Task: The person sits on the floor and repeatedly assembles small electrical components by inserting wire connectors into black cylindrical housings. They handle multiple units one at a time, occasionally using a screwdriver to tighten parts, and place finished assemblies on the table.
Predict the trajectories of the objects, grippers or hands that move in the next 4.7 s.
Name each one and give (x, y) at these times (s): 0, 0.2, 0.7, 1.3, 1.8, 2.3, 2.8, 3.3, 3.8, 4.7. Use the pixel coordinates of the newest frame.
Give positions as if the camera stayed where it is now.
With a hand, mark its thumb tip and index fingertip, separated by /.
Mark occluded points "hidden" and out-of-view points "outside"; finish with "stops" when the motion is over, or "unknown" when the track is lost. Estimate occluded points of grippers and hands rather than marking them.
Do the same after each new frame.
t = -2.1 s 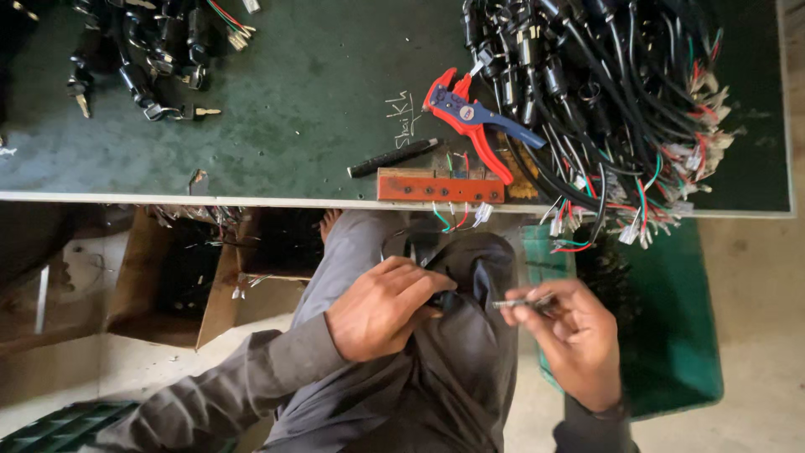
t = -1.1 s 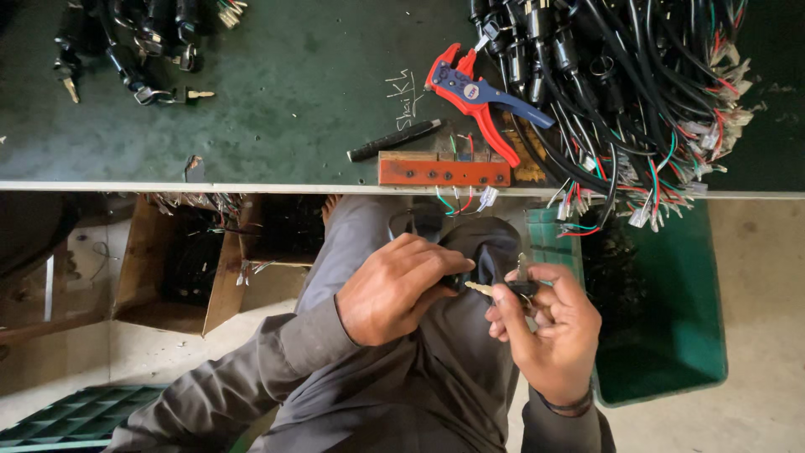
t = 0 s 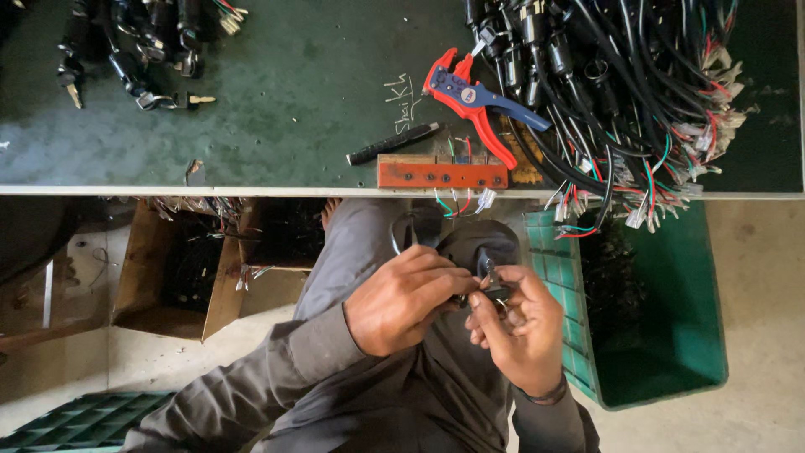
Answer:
black ignition switch with wires: (458, 297) (461, 294) (460, 301) (464, 301) (462, 287) (486, 265) (478, 275) (470, 261) (470, 257) (456, 277)
black-headed keys on a ring: (494, 289) (494, 284) (498, 296) (502, 308) hidden hidden hidden hidden hidden hidden
left hand: (443, 311)/(474, 282) (433, 314)/(475, 281) (443, 320)/(471, 286) (435, 318)/(476, 290) (444, 313)/(469, 287) (455, 293)/(441, 279) (464, 258)/(458, 264) (466, 234)/(451, 248) (474, 266)/(469, 251) (455, 295)/(466, 263)
right hand: (477, 299)/(486, 283) (484, 297)/(480, 279) (485, 291)/(472, 307) (481, 305)/(479, 320) (476, 286)/(467, 274) (521, 254)/(489, 250) (504, 262)/(473, 262) (496, 244)/(473, 253) (495, 247)/(483, 250) (484, 141)/(479, 132)

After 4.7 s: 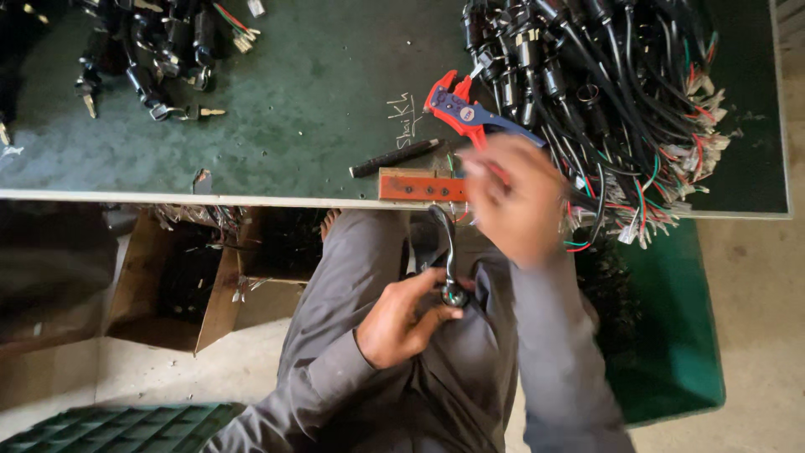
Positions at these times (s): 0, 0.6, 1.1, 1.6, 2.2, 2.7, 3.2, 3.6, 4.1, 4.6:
black pen-shaped tool: (395, 157) (388, 147) (560, 294) (543, 327) (536, 332) (515, 347) (516, 338) (551, 316) (541, 340) (521, 343)
left hand: (452, 312)/(462, 282) (454, 331)/(455, 292) (454, 320)/(452, 281) (458, 318)/(456, 276) (456, 317)/(453, 281) (458, 320)/(454, 280) (450, 315)/(454, 279) (445, 309)/(448, 274) (453, 308)/(452, 273) (457, 310)/(452, 274)
right hand: (481, 167)/(476, 159) (408, 153)/(407, 137) (535, 287)/(536, 278) (501, 324)/(511, 309) (496, 329)/(505, 315) (478, 327)/(490, 316) (475, 324)/(484, 317) (519, 330)/(518, 316) (506, 332)/(521, 322) (487, 327)/(504, 322)

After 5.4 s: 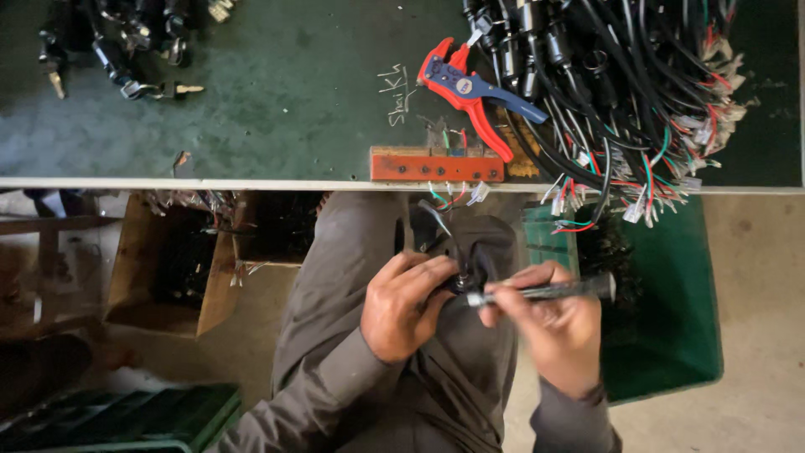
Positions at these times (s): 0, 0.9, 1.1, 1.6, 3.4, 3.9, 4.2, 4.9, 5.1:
black ignition switch with wires: (463, 281) (454, 283) (452, 281) (461, 298) hidden hidden hidden hidden hidden
black pen-shaped tool: (543, 292) (505, 304) (507, 298) (513, 293) (432, 126) stops
black ignition switch with wires: (55, 29) (55, 29) (55, 29) (55, 29) hidden outside (161, 71) (402, 290) (422, 272)
left hand: (449, 293)/(455, 259) (467, 302)/(456, 268) (467, 303)/(460, 269) (469, 318)/(468, 291) unknown
right hand: (498, 290)/(509, 286) (462, 308)/(492, 314) (463, 303)/(490, 316) (466, 310)/(498, 309) (463, 166)/(456, 162) (414, 310)/(408, 305) (476, 284)/(469, 277) (561, 279)/(538, 278) (490, 289)/(476, 290)

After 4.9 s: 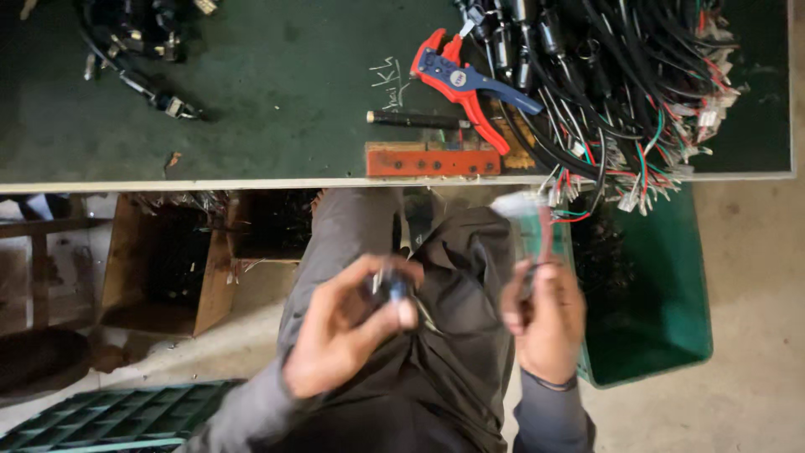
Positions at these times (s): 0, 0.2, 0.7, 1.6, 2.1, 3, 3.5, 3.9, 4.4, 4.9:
black ignition switch with wires: (390, 287) (410, 268) (400, 271) (378, 225) (382, 208) (369, 211) (391, 210) (390, 212) (395, 207) (399, 205)
left hand: (416, 318)/(418, 279) (435, 280)/(438, 257) (442, 273)/(444, 258) (425, 219)/(425, 214) (425, 198)/(426, 198) (413, 191)/(415, 190) (434, 199)/(439, 213) (433, 200)/(437, 213) (438, 196)/(438, 216) (438, 193)/(440, 210)
right hand: (550, 270)/(527, 269) (480, 282)/(466, 283) (478, 275)/(476, 264) (454, 209)/(460, 214) (444, 200)/(453, 208) (462, 187)/(465, 181) (463, 197)/(468, 207) (447, 187)/(455, 190) (483, 195)/(488, 196) (487, 192)/(485, 197)

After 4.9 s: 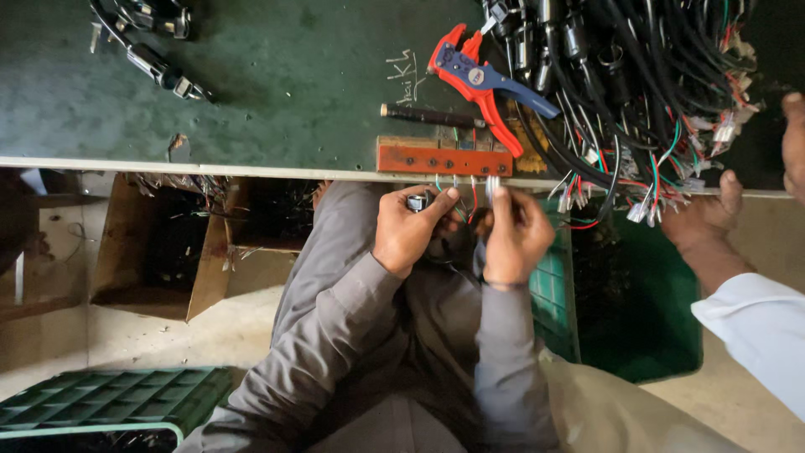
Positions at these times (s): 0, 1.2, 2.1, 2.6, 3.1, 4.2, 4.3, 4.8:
black ignition switch with wires: (418, 203) (470, 340) (454, 286) (439, 264) (461, 269) (673, 280) hidden hidden
black-headed keys on a ring: hidden (500, 350) (476, 298) (539, 310) (532, 285) hidden hidden hidden
left hand: (453, 192)/(454, 209) (471, 360)/(504, 331) (448, 304)/(457, 281) (442, 291)/(461, 265) (453, 287)/(501, 255) (430, 323)/(411, 281) (417, 342)/(398, 314) (185, 44)/(119, 35)
right hand: (501, 194)/(497, 198) (468, 195)/(461, 198) (466, 301)/(475, 289) (520, 318)/(523, 305) (513, 278)/(545, 273) (601, 281)/(608, 264) (648, 244)/(663, 228) (643, 172)/(638, 179)

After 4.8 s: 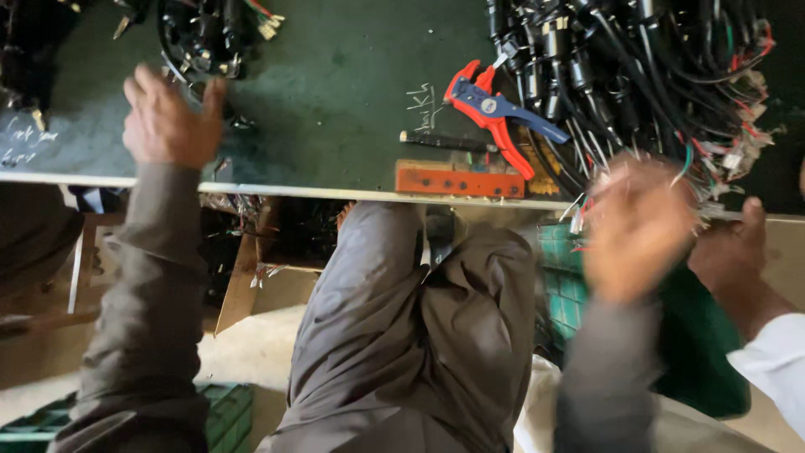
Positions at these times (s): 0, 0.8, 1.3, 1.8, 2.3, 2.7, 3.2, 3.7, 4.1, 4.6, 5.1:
black ignition switch with wires and keys: (211, 103) (411, 314) (402, 267) (400, 279) (399, 274) (402, 263) (401, 227) (389, 213) (384, 207) (397, 210) (398, 208)
left hand: (217, 87)/(165, 82) (427, 339)/(425, 281) (449, 278)/(456, 268) (451, 285)/(458, 264) (458, 280)/(452, 274) (454, 266)/(453, 267) (440, 218)/(441, 218) (435, 205)/(436, 211) (435, 202)/(438, 209) (440, 211)/(445, 221) (444, 212)/(446, 226)
right hand: (621, 183)/(618, 190) (597, 274)/(559, 262) (458, 306)/(444, 316) (480, 290)/(486, 279) (469, 300)/(467, 279) (469, 272)/(465, 275) (467, 209)/(476, 220) (465, 212)/(457, 202) (469, 206)/(484, 201) (463, 212)/(469, 216) (437, 202)/(452, 196)

